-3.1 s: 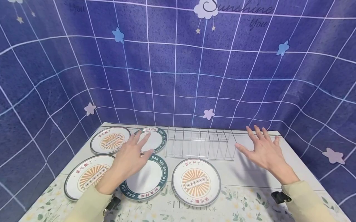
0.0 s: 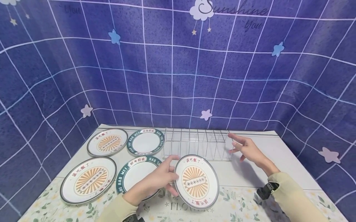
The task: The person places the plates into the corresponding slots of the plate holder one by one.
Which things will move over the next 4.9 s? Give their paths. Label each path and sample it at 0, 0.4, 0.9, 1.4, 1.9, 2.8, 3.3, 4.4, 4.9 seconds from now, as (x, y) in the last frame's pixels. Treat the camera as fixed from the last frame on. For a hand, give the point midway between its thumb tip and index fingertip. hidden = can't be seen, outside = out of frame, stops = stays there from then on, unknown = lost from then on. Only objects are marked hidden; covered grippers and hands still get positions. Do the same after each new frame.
white plate with orange sunburst: (196, 182) (195, 177) (176, 148) (161, 130) (158, 127) (164, 130) (166, 134) stops
left hand: (175, 167) (177, 161) (158, 139) (147, 126) (146, 123) (155, 125) (159, 128) (161, 128) (155, 132)

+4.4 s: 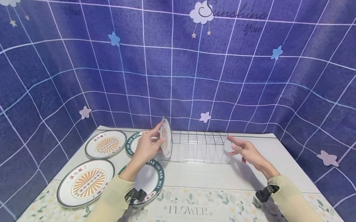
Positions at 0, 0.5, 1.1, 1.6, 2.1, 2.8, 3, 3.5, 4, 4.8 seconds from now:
white plate with green rim: (146, 181) (146, 181) (146, 181) (146, 181) (135, 185) (141, 186) (141, 186) (140, 187) (142, 190) (146, 195)
left hand: (160, 130) (154, 134) (132, 153) (124, 165) (122, 170) (128, 171) (127, 170) (126, 171) (128, 172) (135, 170)

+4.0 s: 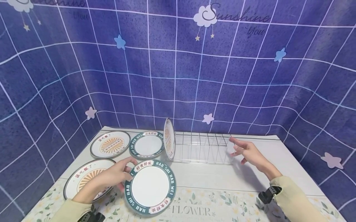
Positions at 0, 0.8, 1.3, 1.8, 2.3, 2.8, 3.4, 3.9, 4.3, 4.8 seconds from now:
white plate with green rim: (150, 187) (156, 189) (160, 188) (163, 183) (166, 173) (167, 163) (168, 150) (170, 147) (169, 143) (172, 142)
left hand: (132, 172) (139, 170) (144, 169) (148, 167) (150, 160) (151, 154) (156, 144) (155, 139) (156, 135) (161, 132)

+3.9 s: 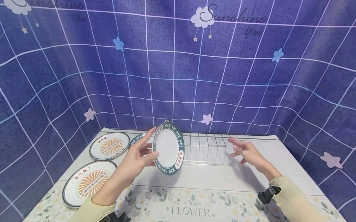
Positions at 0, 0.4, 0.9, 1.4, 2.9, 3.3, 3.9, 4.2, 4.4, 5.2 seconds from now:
white plate with green rim: (169, 148) (168, 143) (170, 142) (177, 138) stops
left hand: (153, 140) (154, 136) (159, 133) (171, 129) (171, 135) (171, 136) (171, 137) (169, 142) (165, 148) (142, 161)

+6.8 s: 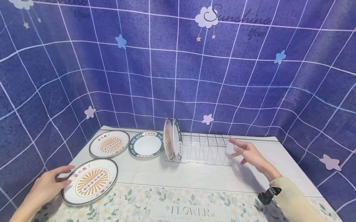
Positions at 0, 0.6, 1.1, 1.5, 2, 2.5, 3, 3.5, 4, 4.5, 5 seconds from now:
white plate with orange sunburst: (91, 181) (98, 180) (107, 180) (113, 180) (121, 180) (130, 180) (140, 182) (148, 182) (158, 179) (168, 171) (175, 163)
left hand: (69, 175) (75, 176) (84, 173) (93, 174) (102, 169) (110, 171) (120, 171) (128, 171) (138, 171) (150, 166) (161, 160)

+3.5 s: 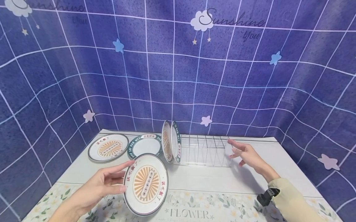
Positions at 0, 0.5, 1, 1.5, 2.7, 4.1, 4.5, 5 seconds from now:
white plate with orange sunburst: (146, 184) (155, 181) (165, 173) (172, 165) (183, 146) (185, 143) stops
left hand: (126, 174) (136, 173) (147, 168) (158, 162) (178, 145) (181, 140) stops

